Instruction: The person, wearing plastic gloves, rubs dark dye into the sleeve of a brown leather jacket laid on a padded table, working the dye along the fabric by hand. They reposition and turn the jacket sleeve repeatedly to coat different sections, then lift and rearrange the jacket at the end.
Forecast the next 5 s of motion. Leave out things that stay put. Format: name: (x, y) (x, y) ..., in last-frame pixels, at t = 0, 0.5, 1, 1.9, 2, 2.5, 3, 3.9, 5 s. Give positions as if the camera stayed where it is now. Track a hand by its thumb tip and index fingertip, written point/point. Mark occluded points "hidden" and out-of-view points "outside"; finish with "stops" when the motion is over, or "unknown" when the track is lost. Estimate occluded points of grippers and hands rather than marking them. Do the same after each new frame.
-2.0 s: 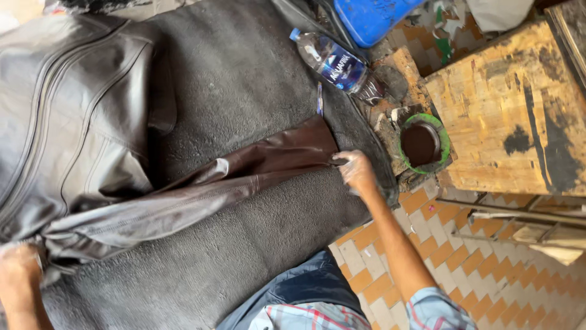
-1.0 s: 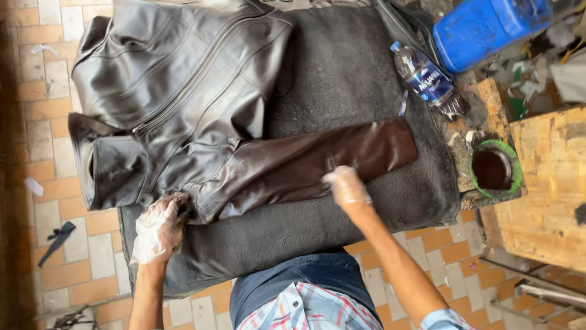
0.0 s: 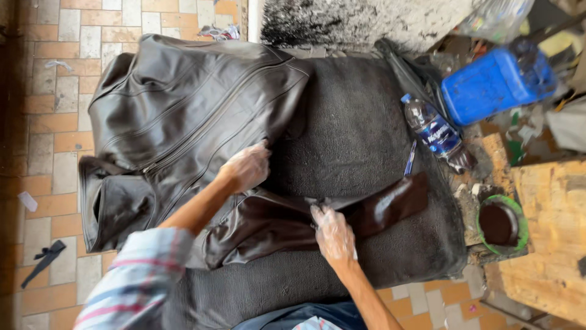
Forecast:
brown leather jacket: (211, 156) (201, 152) (202, 153) (210, 152) (212, 154) (222, 150) (247, 161) (243, 164) (209, 160)
small dark dye sponge: (318, 209) (277, 191) (299, 196) (348, 199) (340, 208) (409, 213) (423, 200) (442, 205) (461, 212)
left hand: (257, 154)/(246, 150) (246, 198)/(248, 193) (238, 194)/(245, 189) (229, 198)/(237, 185) (228, 194)/(237, 183) (237, 186)/(232, 183) (378, 245)/(381, 216) (358, 256)/(367, 230) (187, 271)/(178, 250)
right hand: (322, 225)/(314, 207) (288, 205)/(286, 189) (304, 199)/(297, 195) (358, 207)/(348, 196) (346, 205)/(336, 203) (414, 217)/(404, 212) (424, 205)/(417, 203) (440, 211)/(444, 195) (406, 230)/(404, 216)

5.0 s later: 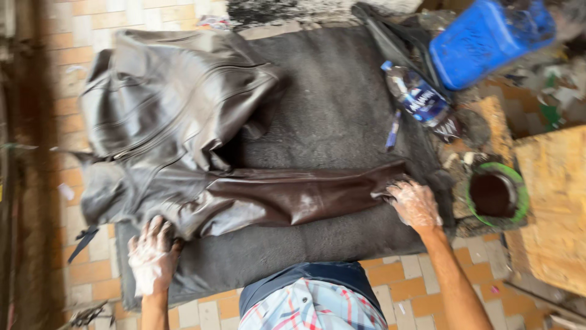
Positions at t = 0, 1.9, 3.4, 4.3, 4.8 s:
brown leather jacket: (188, 142) (26, 192) (186, 152) (170, 170) outside
left hand: (178, 244)/(167, 225) outside (197, 102)/(198, 100) (129, 109)/(137, 97) unknown
right hand: (394, 202)/(391, 189) (444, 188)/(423, 170) (356, 200)/(361, 186) (405, 178)/(411, 171) (199, 257)/(208, 267)

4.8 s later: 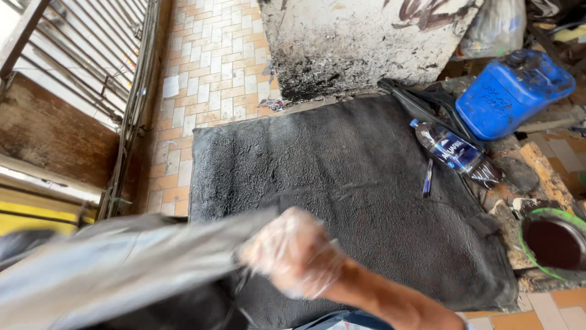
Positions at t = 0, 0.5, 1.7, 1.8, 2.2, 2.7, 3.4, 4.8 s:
brown leather jacket: (119, 275) (139, 193) (241, 225) (242, 218) (256, 191) (255, 209) (234, 226) (237, 223)
right hand: (259, 246)/(264, 255) (350, 266)/(341, 260) (444, 291)/(444, 291) (440, 292)/(439, 291) (425, 289)/(435, 285) (370, 260)/(378, 236) (370, 273)/(378, 249) (370, 275)/(378, 249)

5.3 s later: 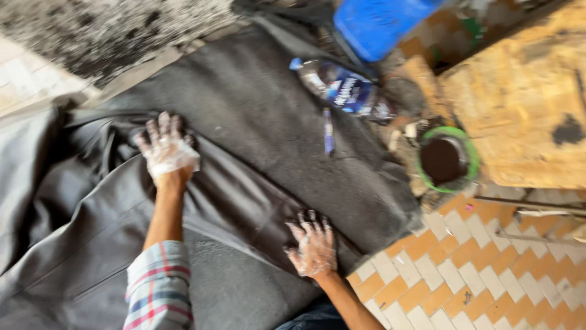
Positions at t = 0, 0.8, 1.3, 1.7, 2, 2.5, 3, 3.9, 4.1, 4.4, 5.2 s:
brown leather jacket: (119, 215) (145, 184) (145, 184) (145, 184) (145, 184) (145, 184) (142, 220) (148, 223) (145, 226) (196, 195) (129, 225)
small dark dye sponge: (396, 179) (390, 170) (449, 146) (456, 144) (468, 143) (372, 199) (239, 168) (238, 168) (286, 203) (344, 248) (205, 152)
left hand: (190, 136)/(172, 116) (326, 244)/(312, 216) (320, 242)/(310, 217) (321, 242)/(310, 217) (325, 242)/(314, 215) (230, 245)/(213, 217) (158, 140)/(157, 115) (161, 139)/(163, 114) (162, 141)/(162, 118) (138, 122)/(139, 106) (160, 136)/(157, 116)
right hand: (287, 248)/(290, 218) (378, 177)/(383, 154) (451, 143)/(452, 131) (455, 140)/(457, 127) (478, 142)/(467, 136) (372, 199)/(367, 184) (253, 167)/(244, 150) (252, 167)/(241, 160) (297, 199)/(289, 197) (354, 248)/(347, 243) (220, 158)/(212, 140)

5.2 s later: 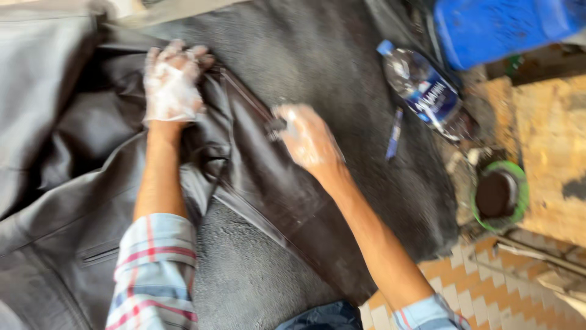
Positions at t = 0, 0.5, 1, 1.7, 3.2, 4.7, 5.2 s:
brown leather jacket: (124, 170) (137, 188) (141, 180) (147, 186) (159, 192) (155, 201) (154, 204)
small dark dye sponge: (277, 127) (291, 156) (346, 214) (303, 190) (339, 232) (257, 186) (338, 285)
left hand: (208, 87)/(210, 62) (208, 90)/(214, 62) (205, 102)/(186, 72) (204, 122)/(191, 106) (200, 121)/(191, 104) (201, 122)/(189, 106) (209, 135)/(185, 104)
right hand: (282, 135)/(281, 113) (299, 156)/(296, 154) (351, 213)/(348, 193) (312, 191)/(307, 183) (338, 230)/(334, 219) (267, 197)/(260, 183) (339, 279)/(330, 271)

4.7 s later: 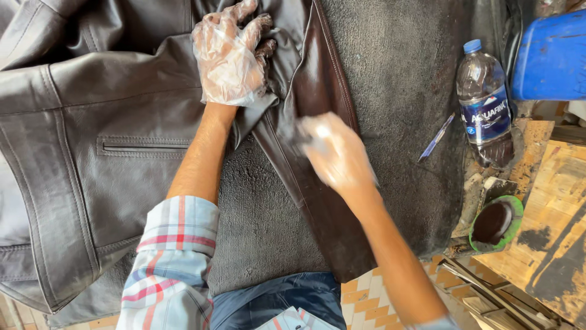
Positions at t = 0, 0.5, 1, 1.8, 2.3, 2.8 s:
brown leather jacket: (156, 119) (150, 117) (133, 96) (90, 41) (174, 3) (231, 31)
small dark dye sponge: (300, 139) (331, 260) (284, 129) (281, 127) (246, 103) (274, 119)
left hand: (267, 48)/(264, 24) (273, 66)/(264, 19) (198, 105)/(196, 98) (198, 12)/(197, 9) outside outside
right hand: (307, 154)/(306, 137) (335, 254)/(327, 244) (290, 133)/(284, 114) (289, 128)/(281, 115) (254, 124)/(246, 121) (280, 122)/(274, 122)

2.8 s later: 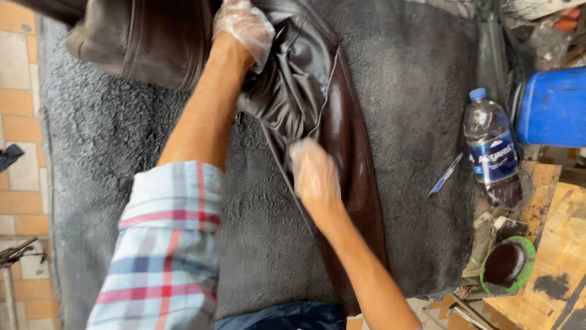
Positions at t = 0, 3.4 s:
small dark dye sponge: (295, 151) (332, 269)
right hand: (300, 154)/(295, 154) (335, 275)/(334, 271)

